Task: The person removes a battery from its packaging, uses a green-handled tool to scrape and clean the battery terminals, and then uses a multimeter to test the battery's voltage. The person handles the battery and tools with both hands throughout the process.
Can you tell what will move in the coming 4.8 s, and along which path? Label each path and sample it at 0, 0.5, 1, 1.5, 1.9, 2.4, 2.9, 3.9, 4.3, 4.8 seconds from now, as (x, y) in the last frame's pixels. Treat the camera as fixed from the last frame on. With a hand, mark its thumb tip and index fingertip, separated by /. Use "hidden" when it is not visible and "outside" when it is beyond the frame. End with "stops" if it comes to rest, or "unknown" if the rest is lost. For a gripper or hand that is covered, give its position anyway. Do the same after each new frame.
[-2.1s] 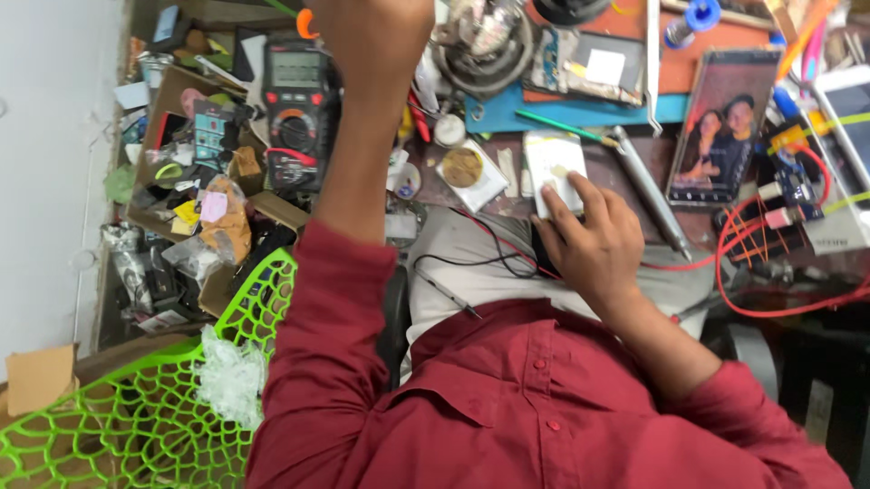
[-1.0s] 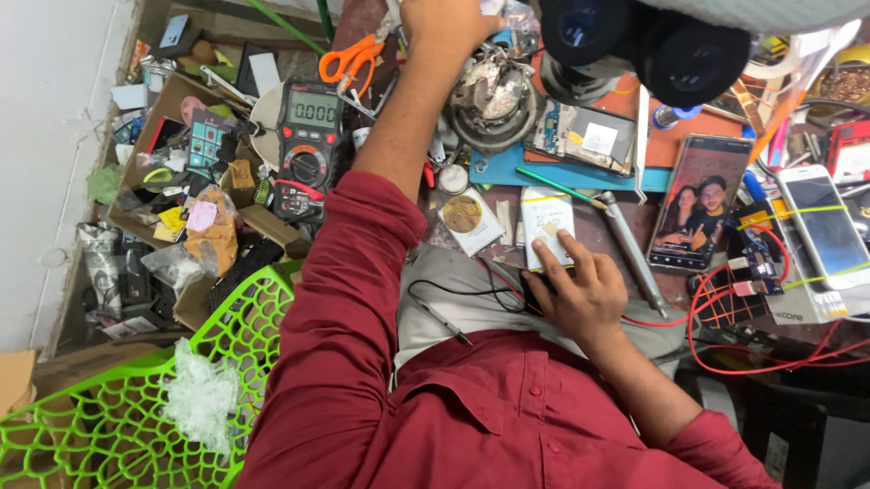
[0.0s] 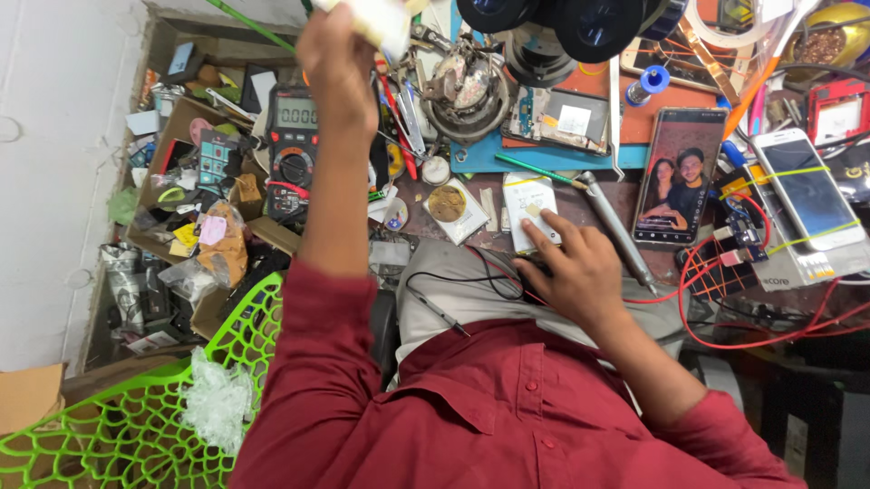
silver phone battery with orange connector: (374, 19) (550, 270) (574, 313) (570, 313) (565, 304) (531, 317) (506, 288) (535, 292) (537, 289) (492, 232)
green-handled hooked blade tool: (541, 171) (541, 171) hidden hidden hidden hidden hidden (619, 386) (612, 393) (644, 421)
left hand: outside (551, 281)/(566, 256) (553, 300)/(586, 281) (556, 301)/(586, 283) (560, 318)/(576, 278) (549, 319)/(536, 301) (514, 296)/(511, 279) (539, 297)/(536, 277) (535, 293)/(538, 275) (494, 242)/(494, 232)
right hand: (520, 262)/(525, 223) (605, 285)/(601, 259) (592, 325)/(587, 311) (593, 317)/(594, 322) (588, 309)/(585, 308) (562, 236)/(560, 236) (567, 231)/(572, 236) (565, 321)/(584, 321) (559, 313)/(582, 320) (566, 325)/(583, 335)

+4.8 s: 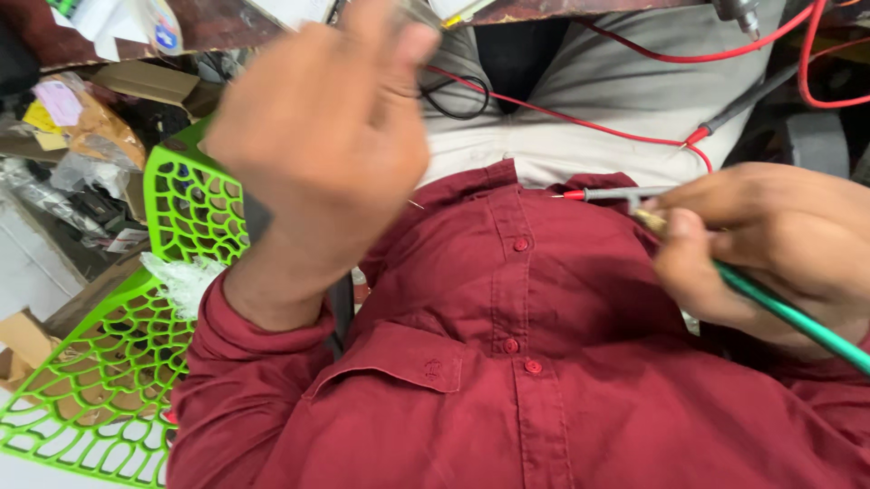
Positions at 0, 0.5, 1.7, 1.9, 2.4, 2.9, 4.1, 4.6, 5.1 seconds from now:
silver phone battery with orange connector: (415, 16) (584, 169) (495, 212) (481, 216) (499, 205) (546, 208) (590, 159) (513, 157) (540, 203)
green-handled hooked blade tool: (754, 292) (753, 226) (591, 273) (556, 274) (582, 253) (697, 284) (664, 271) (683, 257) (631, 246)
left hand: (428, 48)/(419, 16) (540, 181)/(528, 136) (452, 184)/(454, 188) (442, 176)/(440, 182) (463, 212)/(461, 179) (494, 193)/(506, 178) (533, 185)/(537, 168) (503, 139)/(500, 137) (512, 185)/(502, 165)
right hand: (640, 212)/(685, 236) (672, 212)/(679, 114) (523, 218)/(539, 192) (495, 221)/(517, 191) (523, 203)/(533, 163) (646, 230)/(678, 202) (598, 213)/(619, 202) (595, 218)/(619, 221) (560, 211)/(578, 186)

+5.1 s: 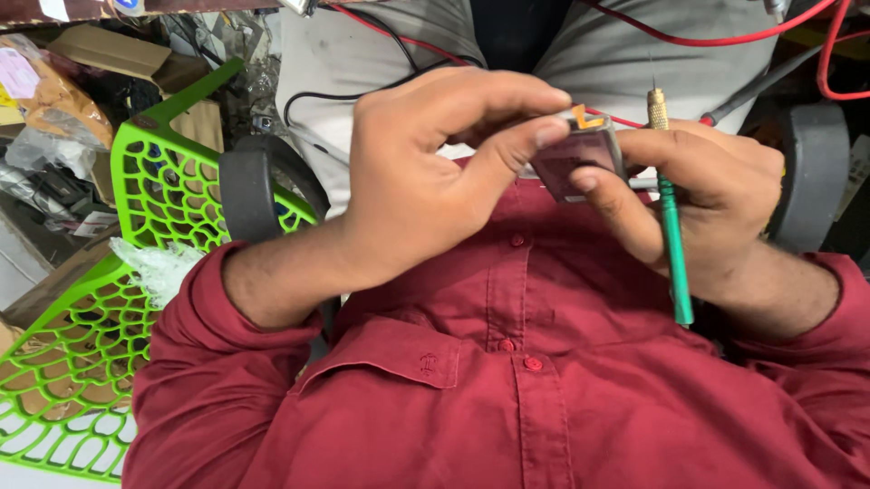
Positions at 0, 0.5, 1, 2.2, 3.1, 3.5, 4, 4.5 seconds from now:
silver phone battery with orange connector: (578, 156) (573, 151) (570, 151) (530, 197) (539, 172) (513, 207) (666, 204) (659, 161)
green-handled hooked blade tool: (669, 206) (634, 211) (628, 214) (633, 224) (616, 231) (610, 249) (730, 289) (703, 259)
left hand: (557, 129)/(547, 105) (533, 153)/(527, 115) (507, 159)/(537, 99) (499, 149)/(475, 127) (475, 133)/(473, 123) (467, 145)/(464, 145) (492, 186)/(488, 179) (507, 238)/(516, 202)
right hand: (591, 170)/(612, 142) (560, 172)/(583, 135) (554, 171)/(580, 138) (542, 201)/(557, 168) (550, 192)/(571, 159) (563, 202)/(551, 188) (706, 254)/(663, 245) (637, 206)/(677, 185)

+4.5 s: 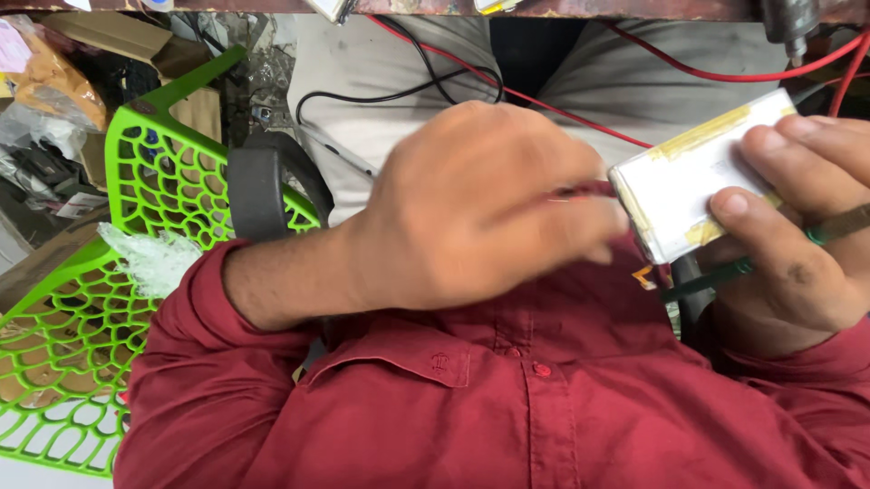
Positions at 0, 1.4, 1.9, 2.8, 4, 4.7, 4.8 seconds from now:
silver phone battery with orange connector: (704, 177) (636, 186) (640, 191) (665, 169) (659, 170) (654, 180) (652, 181)
green-handled hooked blade tool: (741, 266) (824, 242) (782, 305) (707, 292) (712, 297) (692, 295) (689, 296)
left hand: (576, 238)/(599, 206) (604, 211)/(608, 150) (614, 212)/(644, 156) (626, 225)/(647, 179) (628, 216)/(654, 154) (624, 231)/(653, 159) (621, 232)/(650, 158)
right hand: (679, 216)/(721, 199) (682, 211)/(779, 197) (675, 239)/(745, 226) (638, 250)/(683, 236) (642, 256)/(685, 241) (631, 255)/(665, 240) (626, 251)/(660, 238)

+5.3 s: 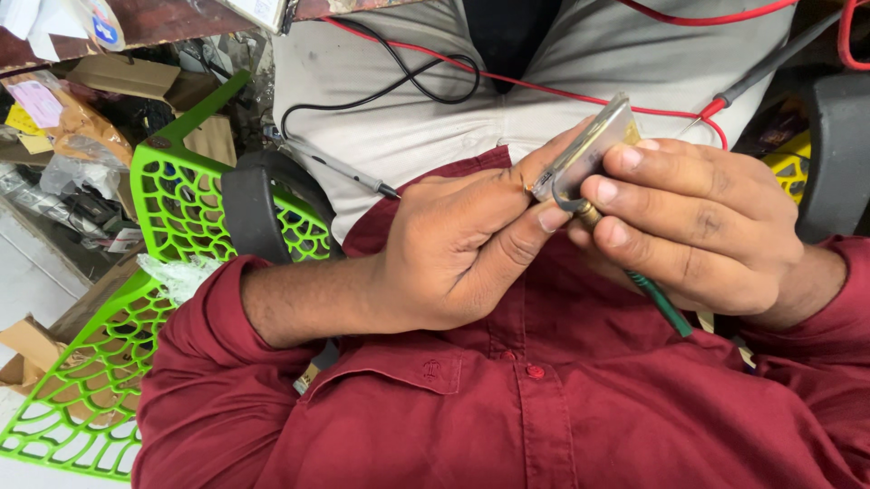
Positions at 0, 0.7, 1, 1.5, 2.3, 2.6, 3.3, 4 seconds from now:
silver phone battery with orange connector: (587, 153) (595, 170) (623, 181) (633, 179) (622, 184) (593, 180) (581, 197) (570, 200)
green-handled hooked blade tool: (639, 278) (791, 219) (783, 224) (785, 252) (801, 215) (786, 220) (751, 215) (710, 191)
left hand: (553, 213)/(574, 159) (553, 207)/(578, 138) (565, 200)/(546, 125) (555, 150)/(534, 121) (459, 157)/(447, 141) (481, 196)/(464, 157) (477, 225)/(476, 194) (500, 231)/(493, 235)
right hand: (580, 214)/(603, 214) (640, 201)/(713, 175) (647, 205)/(759, 184) (634, 190)/(748, 221) (659, 178)/(761, 170) (641, 174)/(736, 172) (614, 183)/(657, 168) (612, 192)/(698, 168)

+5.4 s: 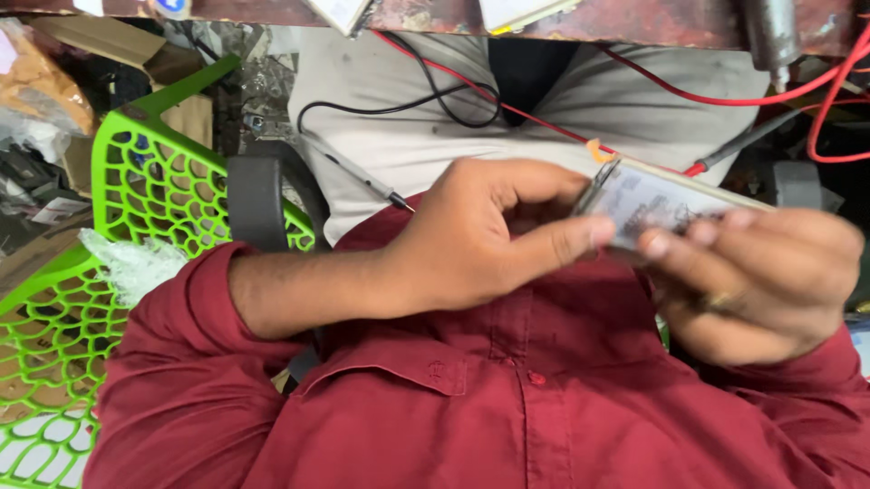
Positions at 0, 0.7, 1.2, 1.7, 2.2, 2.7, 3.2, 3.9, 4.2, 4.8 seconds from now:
silver phone battery with orange connector: (659, 208) (649, 177) (649, 197) (644, 207) (638, 214) (631, 215) (670, 218) (706, 202) (683, 212) (671, 228)
green-handled hooked blade tool: (720, 302) (742, 294) (760, 288) (756, 286) (755, 280) (748, 293) (784, 256) (791, 284) (793, 282) (814, 255)
left hand: (605, 241)/(608, 213) (608, 222)/(618, 180) (617, 237)/(623, 202) (612, 244)/(620, 211) (611, 244)/(619, 214) (607, 244)/(615, 215) (612, 239)/(610, 207) (625, 185)/(660, 155) (608, 185)/(622, 168) (597, 232)/(611, 230)
right hand: (652, 289)/(681, 280) (665, 252)/(699, 226) (670, 245)/(691, 227) (666, 245)/(681, 234) (671, 249)/(683, 243) (662, 262)/(678, 247) (677, 218)/(734, 215) (680, 217)/(768, 247) (673, 225)/(759, 251) (691, 220)/(780, 222)

